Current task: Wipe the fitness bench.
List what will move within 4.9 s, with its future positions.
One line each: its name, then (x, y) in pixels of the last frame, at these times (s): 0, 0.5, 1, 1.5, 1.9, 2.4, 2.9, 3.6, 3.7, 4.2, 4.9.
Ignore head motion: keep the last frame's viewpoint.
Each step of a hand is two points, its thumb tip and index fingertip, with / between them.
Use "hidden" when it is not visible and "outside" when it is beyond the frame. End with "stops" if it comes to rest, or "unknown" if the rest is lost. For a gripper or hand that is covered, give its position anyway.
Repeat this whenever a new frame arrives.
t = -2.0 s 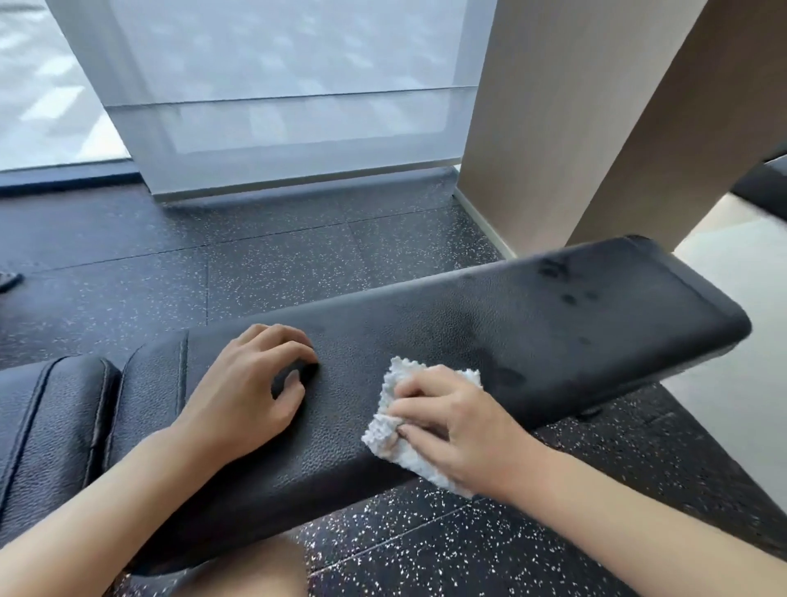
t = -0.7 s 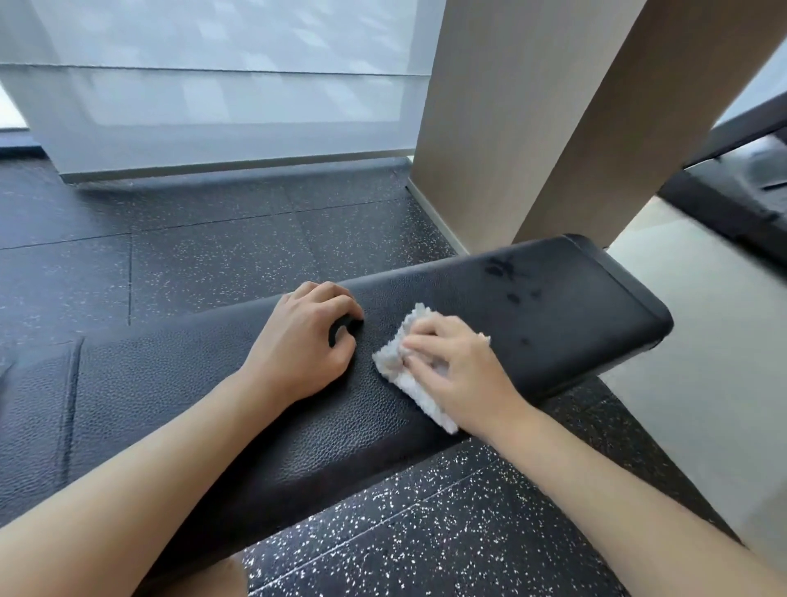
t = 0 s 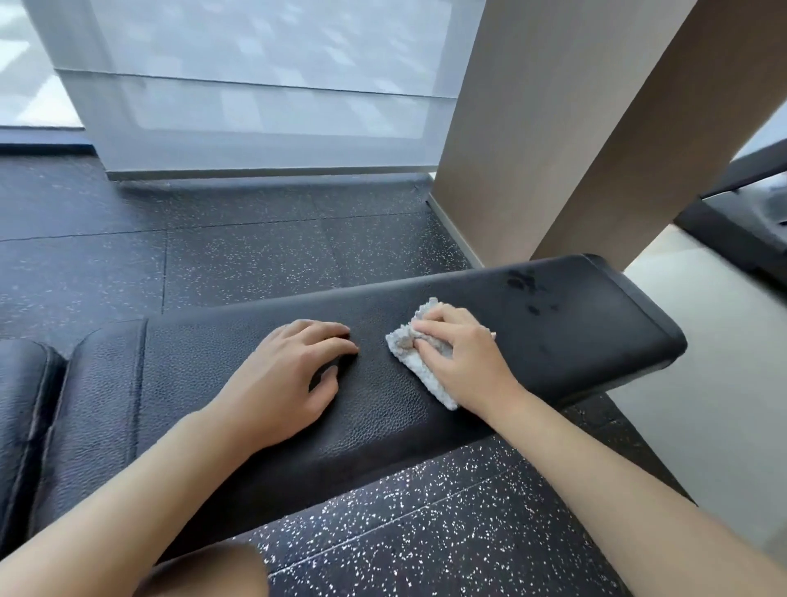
small light gray towel: (425, 351) (256, 364) (357, 330) (347, 336) (283, 422) (467, 381) (504, 365) (504, 383) (441, 404) (460, 359) (372, 337)
left hand: (333, 372)/(355, 356) (195, 395)/(215, 381) (189, 396)/(205, 389) (181, 398)/(194, 400) (187, 399)/(200, 399) (252, 402)/(271, 393) (390, 365)/(409, 361) (392, 367)/(410, 363) (387, 365)/(404, 364) (359, 348)/(377, 353) (326, 329)/(336, 332)
right hand: (421, 342)/(412, 330) (238, 363)/(229, 355) (350, 323)/(343, 316) (340, 332)/(332, 323) (273, 423)/(264, 417) (460, 373)/(453, 361) (502, 357)/(497, 347) (503, 373)/(492, 367) (435, 395)/(426, 389) (457, 348)/(447, 339) (352, 335)/(343, 331)

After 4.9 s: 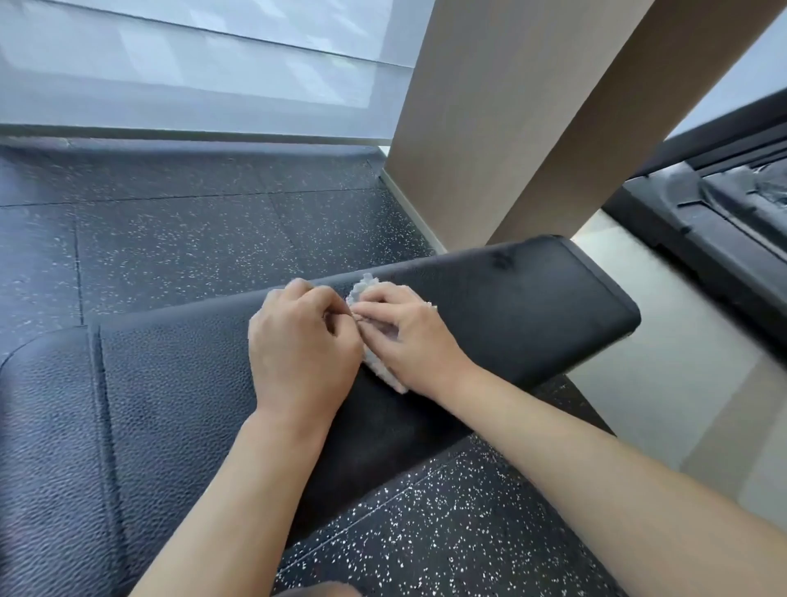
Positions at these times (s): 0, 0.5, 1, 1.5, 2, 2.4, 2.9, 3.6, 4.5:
small light gray towel: (379, 330) (403, 328) (405, 293) (526, 301) (539, 324) (510, 261) (537, 274) (559, 276) (523, 368)
left hand: (332, 325)/(343, 328) (352, 322)/(364, 327) (377, 328)/(384, 327) (376, 331)/(371, 317) (478, 324)/(465, 302) (485, 303)/(482, 296) (480, 300)/(483, 291) (473, 294)/(468, 285) (474, 296)/(465, 287)
right hand: (357, 329)/(346, 325) (396, 322)/(384, 314) (401, 285)/(387, 282) (521, 300)/(510, 292) (535, 320)/(524, 318) (510, 246)/(501, 244) (537, 266)/(527, 260) (561, 269)/(550, 262) (517, 368)/(507, 359)

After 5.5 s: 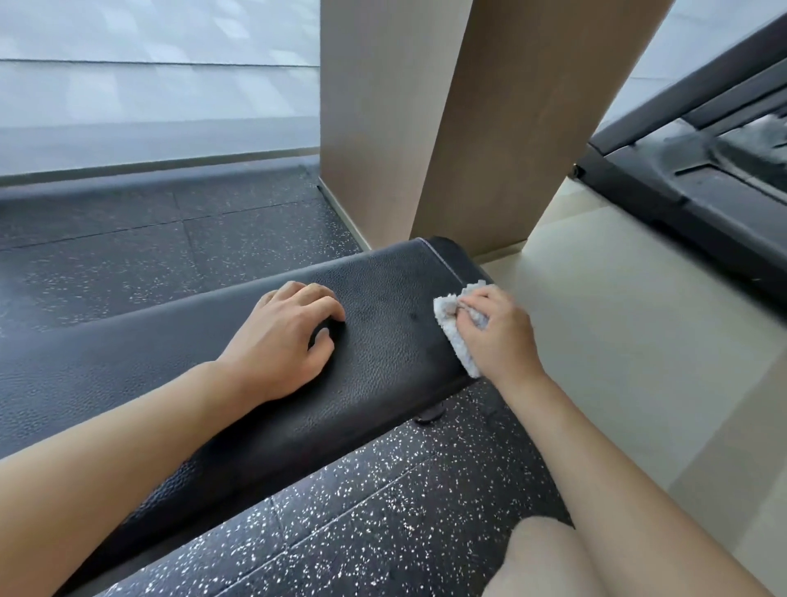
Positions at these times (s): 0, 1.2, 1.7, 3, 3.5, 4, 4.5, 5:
small light gray towel: (462, 324) (448, 326) (432, 294) (345, 294) (367, 290) (395, 289) (470, 326) (440, 251)
left hand: (322, 334)/(338, 325) (325, 333)/(341, 319) (306, 325)/(325, 316) (285, 313)/(296, 298) (274, 311)/(288, 299) (273, 313)/(291, 300) (365, 339)/(385, 326) (369, 337)/(386, 325)
right hand: (466, 315)/(459, 307) (446, 313)/(440, 306) (433, 281)/(427, 275) (342, 280)/(336, 276) (360, 277)/(354, 271) (389, 279)/(384, 272) (466, 319)/(459, 307) (435, 234)/(434, 233)

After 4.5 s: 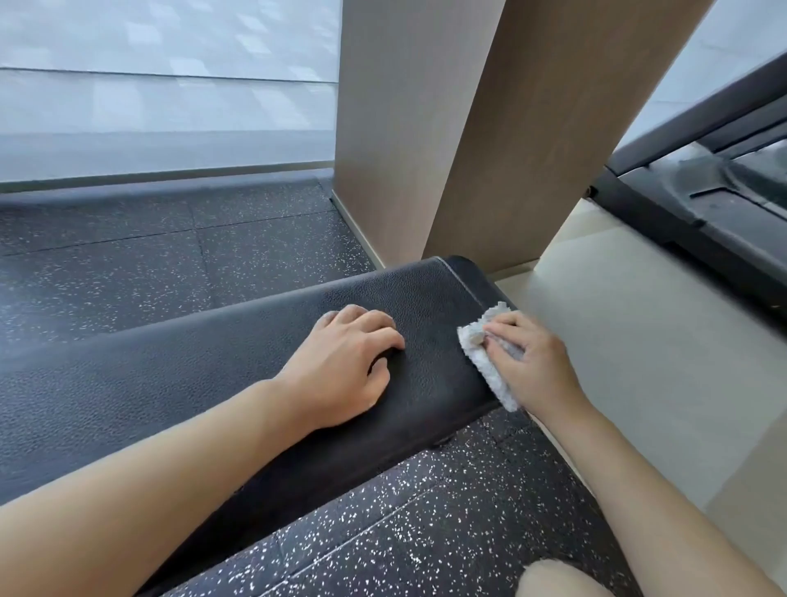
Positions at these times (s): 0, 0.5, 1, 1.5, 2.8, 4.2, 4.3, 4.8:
small light gray towel: (489, 352) (457, 271) (448, 377) (439, 331) (413, 333) hidden hidden hidden
left hand: (381, 362)/(402, 349) (385, 361)/(403, 349) (379, 359)/(401, 343) (336, 347)/(356, 332) (277, 333)/(303, 322) unknown
right hand: (486, 344)/(479, 331) (453, 254)/(452, 252) (440, 365)/(431, 355) (437, 320)/(432, 310) (410, 323)/(403, 314) unknown

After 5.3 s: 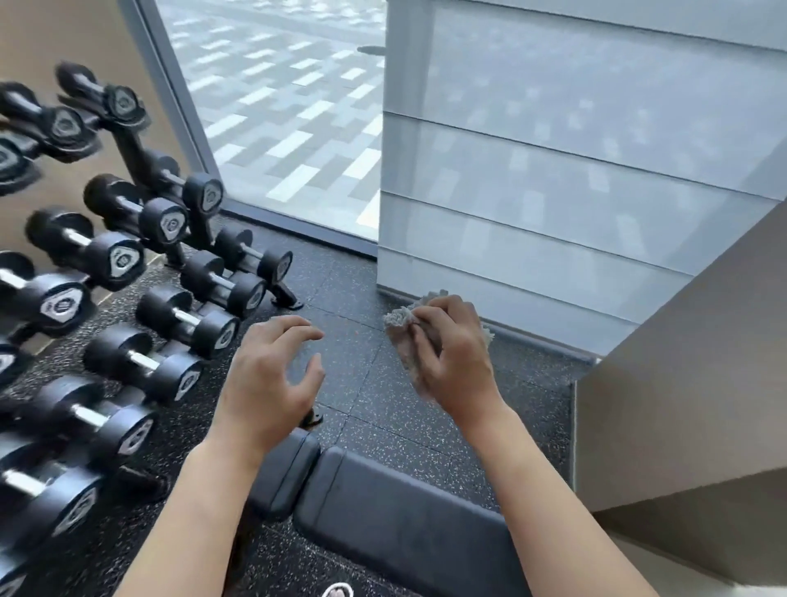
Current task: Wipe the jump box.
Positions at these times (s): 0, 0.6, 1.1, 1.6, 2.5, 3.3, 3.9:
small light gray towel: (416, 340) (212, 436) outside hidden hidden hidden hidden
left hand: (316, 360)/(319, 342) outside unknown
right hand: (416, 327)/(416, 316) (204, 410)/(198, 400) outside unknown

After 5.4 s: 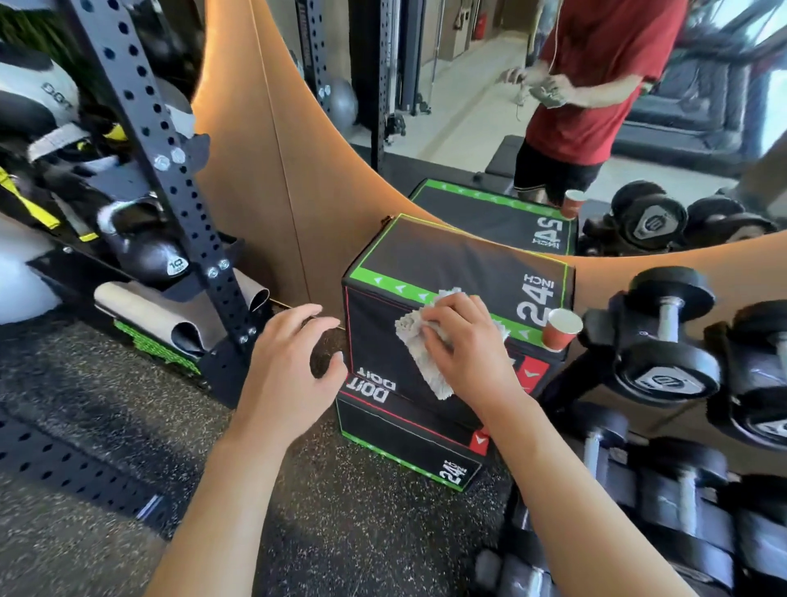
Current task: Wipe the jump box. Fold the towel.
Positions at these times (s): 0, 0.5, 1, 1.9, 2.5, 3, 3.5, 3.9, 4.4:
small light gray towel: (430, 342) (409, 298) (460, 253) (491, 267) (482, 288) (493, 291) (493, 300) (483, 296) (488, 282)
left hand: (334, 355)/(333, 326) (314, 306)/(314, 282) (386, 249)/(388, 230) (444, 247)/(450, 238) (459, 266)/(466, 261) (478, 283)/(484, 280) (494, 286)/(501, 283) (482, 272)/(484, 273) (430, 258)/(436, 257)
right hand: (429, 326)/(426, 318) (408, 282)/(405, 274) (463, 243)/(461, 238) (495, 258)/(495, 258) (488, 284)/(493, 284) (511, 299)/(511, 298) (509, 299)/(505, 300) (506, 294)/(502, 297) (515, 289)/(515, 293)

